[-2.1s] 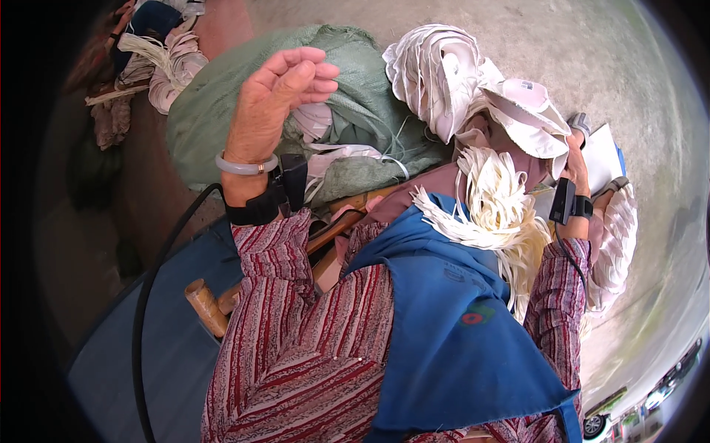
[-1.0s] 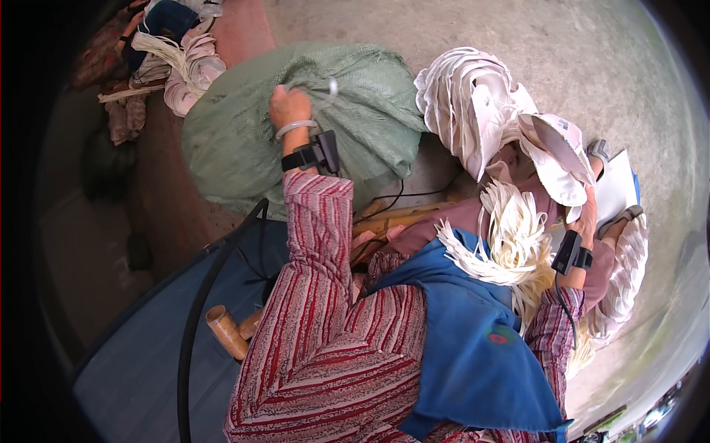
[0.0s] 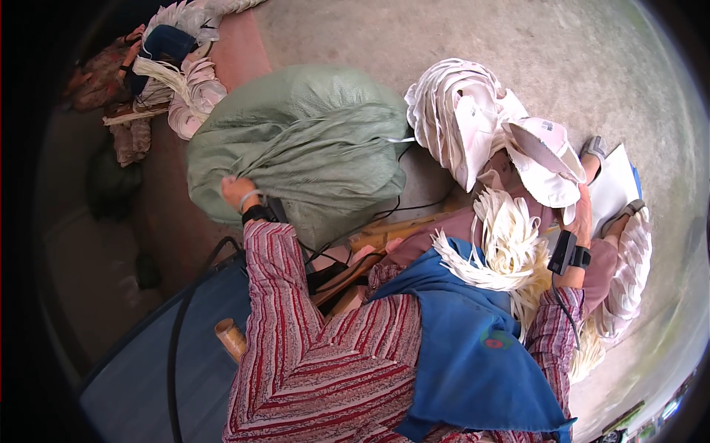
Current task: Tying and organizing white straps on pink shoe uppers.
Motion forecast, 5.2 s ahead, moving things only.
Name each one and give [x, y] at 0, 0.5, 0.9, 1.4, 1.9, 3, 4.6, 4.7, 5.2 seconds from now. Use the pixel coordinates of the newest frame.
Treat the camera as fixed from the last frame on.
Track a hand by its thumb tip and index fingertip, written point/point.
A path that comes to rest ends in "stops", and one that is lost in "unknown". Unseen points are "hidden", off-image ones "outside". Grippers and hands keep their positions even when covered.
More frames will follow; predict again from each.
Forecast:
green woven sack: [300, 150] [295, 154] [317, 163] stops
bundle of pink shoe uppers: [488, 127] [488, 128] [492, 133] [498, 133] [562, 127] [560, 344] hidden hidden hidden
left hand: [236, 182]/[236, 184] [246, 201]/[246, 207] [241, 147]/[232, 145] [443, 141]/[425, 139] [470, 79]/[469, 71] [436, 135]/[439, 120] [320, 111]/[326, 109] [317, 104]/[324, 104] [322, 215]/[311, 213]
right hand: [582, 181]/[566, 171] [576, 173]/[561, 163] [578, 173]/[561, 163] [564, 159]/[547, 162] [642, 191]/[633, 174] [550, 360]/[559, 361] [521, 362]/[521, 346] [522, 362]/[522, 345] [519, 355]/[528, 336]

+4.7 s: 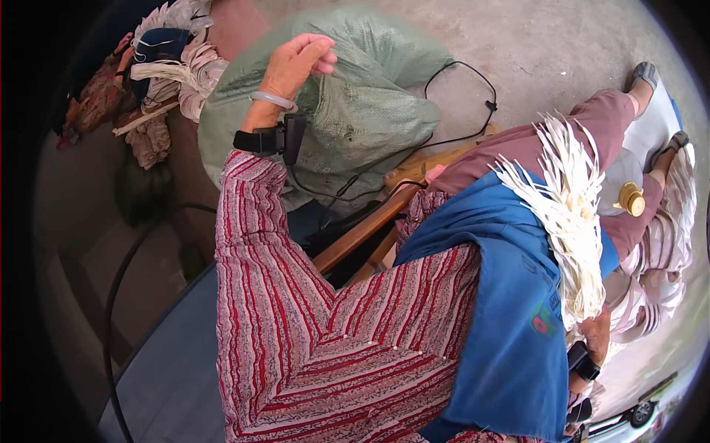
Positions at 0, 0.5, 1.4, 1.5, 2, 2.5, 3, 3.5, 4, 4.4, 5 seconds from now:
knotted black cord: [484, 124] [484, 124] [484, 124] [484, 124] [484, 124] [484, 124] [484, 124] [484, 124] [446, 79] [426, 29] [419, 16]
left hand: [319, 37]/[328, 37] [349, 157]/[338, 158] [327, 105]/[313, 108] [351, 112]/[341, 119] [375, 23]/[380, 33] outside [374, 187]/[365, 192] [354, 220]/[340, 219] [366, 177]/[367, 179] [350, 131]/[337, 141] [246, 108]/[250, 121]
right hand: [581, 315]/[581, 295] [578, 307]/[586, 284] [592, 303]/[595, 281] [569, 276]/[574, 255] [444, 188]/[468, 174] [581, 273]/[593, 254] [608, 301]/[610, 279] [607, 302]/[610, 280] [610, 300]/[614, 276] [610, 297]/[613, 271] [613, 295]/[614, 265]

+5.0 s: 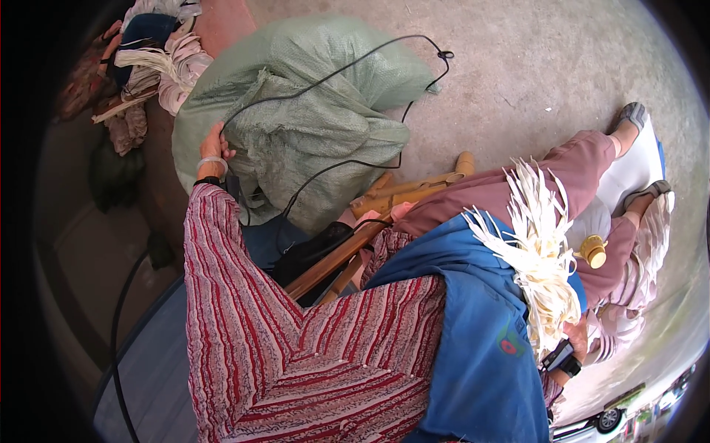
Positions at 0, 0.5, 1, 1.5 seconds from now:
knotted black cord: [416, 66] [426, 77] [446, 79] [467, 113]
bunch of white straps: [538, 257] [538, 257] [530, 267] [530, 279]
left hand: [227, 120]/[230, 134] [331, 103]/[331, 85] [306, 99]/[308, 94] [457, 62]/[446, 55]
right hand: [566, 326]/[571, 298] [561, 323]/[561, 305] [543, 332]/[540, 320] [508, 341]/[522, 328]

